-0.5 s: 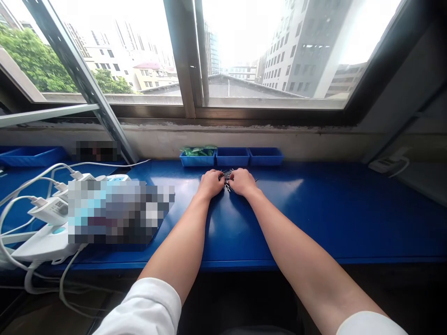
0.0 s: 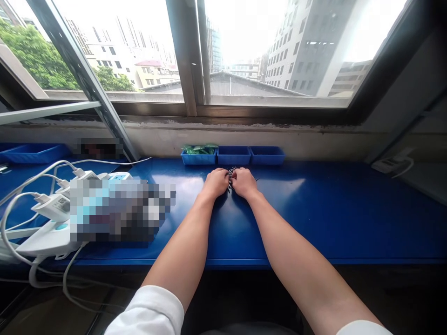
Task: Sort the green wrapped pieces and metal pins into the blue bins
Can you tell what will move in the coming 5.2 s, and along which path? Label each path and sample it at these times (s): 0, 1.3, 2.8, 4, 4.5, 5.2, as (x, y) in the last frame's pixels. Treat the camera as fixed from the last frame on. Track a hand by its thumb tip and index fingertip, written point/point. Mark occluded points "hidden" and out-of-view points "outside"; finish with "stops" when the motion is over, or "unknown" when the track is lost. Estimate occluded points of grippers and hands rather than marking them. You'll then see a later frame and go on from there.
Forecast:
left hand: (228, 175)/(230, 177) (229, 166)/(230, 174) (228, 176)/(227, 173) (229, 170)/(228, 166) (217, 172)/(217, 171) (230, 179)/(227, 173)
right hand: (232, 178)/(232, 178) (238, 166)/(235, 165) (240, 172)/(238, 174) (240, 165)/(239, 163) (239, 158)/(239, 147) (238, 178)/(239, 176)

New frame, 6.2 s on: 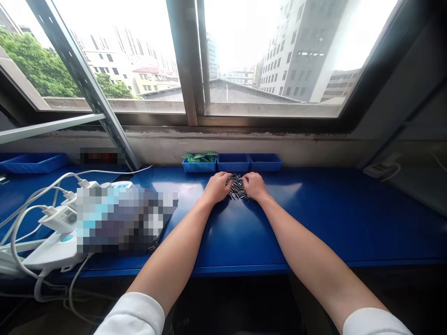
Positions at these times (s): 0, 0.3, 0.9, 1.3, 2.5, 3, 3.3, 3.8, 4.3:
metal pin: hidden hidden hidden hidden hidden hidden (236, 175) (238, 174) (249, 164)
left hand: (232, 181)/(234, 175) (233, 178)/(235, 178) (230, 175)/(230, 172) (224, 177)/(224, 174) (235, 184)/(228, 176) (235, 183)/(229, 175) (236, 179)/(236, 174) (231, 176)/(233, 177) (225, 174)/(223, 169)
right hand: (243, 178)/(241, 181) (242, 173)/(241, 183) (242, 174)/(241, 175) (255, 174)/(253, 164) (246, 182)/(247, 183) (247, 177)/(247, 180) (238, 175)/(238, 177) (242, 170)/(242, 174) (249, 172)/(249, 164)

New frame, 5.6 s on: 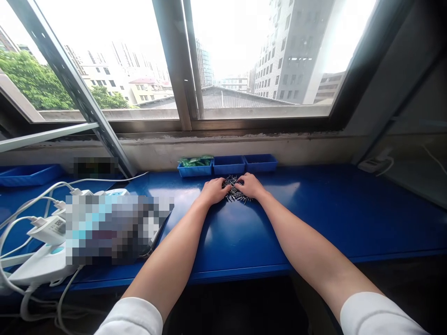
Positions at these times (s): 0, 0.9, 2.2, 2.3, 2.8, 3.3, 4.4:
metal pin: hidden hidden (231, 173) (239, 168) (246, 162) (242, 161) hidden
left hand: (231, 185)/(227, 182) (229, 184)/(229, 186) (226, 177)/(227, 176) (224, 178)/(225, 175) (221, 180)/(222, 178) (221, 181)/(221, 179) (240, 200)/(230, 179)
right hand: (235, 184)/(237, 182) (234, 184)/(235, 185) (237, 174)/(236, 174) (242, 174)/(240, 170) (246, 173)/(246, 163) (242, 173)/(242, 163) (236, 180)/(239, 178)

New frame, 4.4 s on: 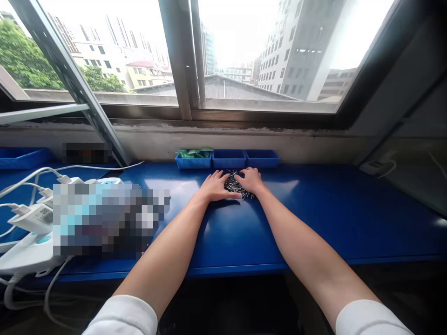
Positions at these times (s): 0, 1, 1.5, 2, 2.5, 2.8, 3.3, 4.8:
left hand: (239, 196)/(230, 174) (238, 193)/(231, 177) (239, 190)/(233, 179) (222, 174)/(222, 173) (232, 179)/(231, 178) (229, 179)/(231, 180) (229, 173)/(232, 174) (222, 167)/(220, 165)
right hand: (236, 175)/(239, 174) (230, 175)/(236, 175) (230, 171)/(233, 177) (237, 176)/(237, 171) (231, 179)/(229, 178) (231, 178)/(229, 182) (233, 173)/(230, 176) (238, 169)/(235, 165)

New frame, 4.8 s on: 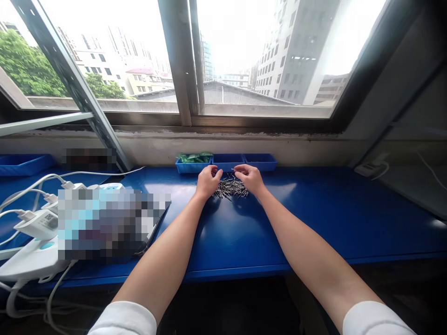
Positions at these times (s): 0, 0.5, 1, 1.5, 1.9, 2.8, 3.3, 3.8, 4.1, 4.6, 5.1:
metal pin: hidden hidden hidden hidden hidden (236, 175) (231, 176) (231, 174) (230, 175) (253, 160) hidden
left hand: (222, 171)/(219, 169) (231, 199)/(219, 178) (235, 195)/(222, 179) (237, 194)/(226, 179) (236, 194)/(225, 179) (235, 190)/(224, 171) (234, 180)/(232, 180) (223, 177)/(229, 177) (223, 178)/(230, 178) (210, 170)/(208, 163) (217, 176)/(210, 168)
right hand: (236, 173)/(234, 170) (238, 169)/(235, 160) (238, 171)/(236, 158) (244, 178)/(240, 173) (240, 180)/(238, 180) (236, 174)/(237, 175) (232, 172)/(232, 181) (235, 170)/(233, 176) (233, 173)/(231, 179) (253, 171)/(254, 160) (260, 171)/(265, 161)

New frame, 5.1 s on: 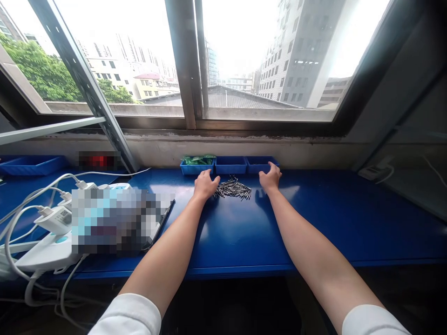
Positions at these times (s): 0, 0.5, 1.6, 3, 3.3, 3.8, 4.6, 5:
metal pin: hidden hidden (231, 178) (245, 165) (253, 161) hidden hidden hidden
left hand: (220, 177)/(213, 170) (236, 195)/(223, 175) (226, 178)/(228, 182) (217, 174)/(221, 175) (215, 175)/(215, 181) (220, 175)/(219, 179) unknown
right hand: (262, 173)/(267, 163) (237, 185)/(238, 183) (235, 173)/(238, 185) (253, 163)/(247, 166) (256, 164)/(255, 162) (251, 178)/(252, 160) (239, 183)/(238, 183) (237, 183)/(237, 184)

